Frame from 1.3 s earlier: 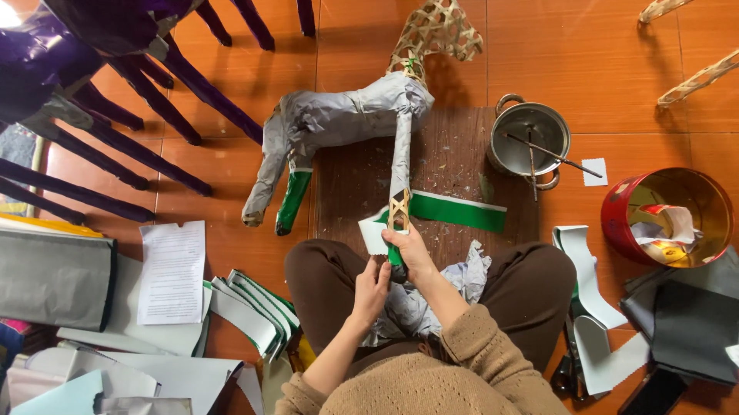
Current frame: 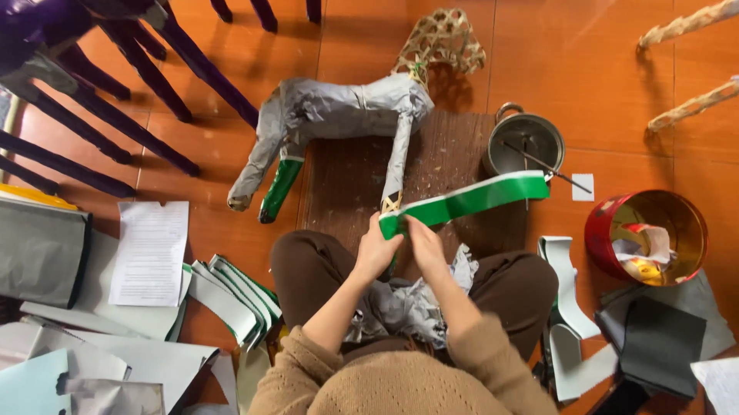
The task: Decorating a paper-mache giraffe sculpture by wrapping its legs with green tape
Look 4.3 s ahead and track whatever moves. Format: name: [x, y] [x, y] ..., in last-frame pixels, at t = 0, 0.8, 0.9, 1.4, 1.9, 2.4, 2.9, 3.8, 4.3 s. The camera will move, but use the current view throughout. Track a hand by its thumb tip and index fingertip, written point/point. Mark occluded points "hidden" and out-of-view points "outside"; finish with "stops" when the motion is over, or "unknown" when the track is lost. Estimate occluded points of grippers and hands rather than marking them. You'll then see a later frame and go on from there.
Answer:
green tape strip with white backing: [462, 202] [392, 116] [464, 147] [437, 208] [374, 192] [376, 102] [438, 179] [375, 171] [431, 153]
left hand: [402, 237]/[379, 214] [436, 147]/[450, 122] [496, 187]/[506, 217] [409, 214]/[384, 189] [412, 219]/[381, 190] [407, 128]/[391, 91] [419, 189]/[390, 174] [416, 210]/[381, 165] [430, 155]/[409, 118]
right hand: [411, 221]/[406, 218] [382, 221]/[414, 202] [397, 218]/[419, 214] [410, 206]/[406, 216] [382, 184]/[381, 186] [384, 193]/[424, 162] [414, 188]/[414, 200] [383, 165]/[386, 164] [411, 167]/[417, 190]

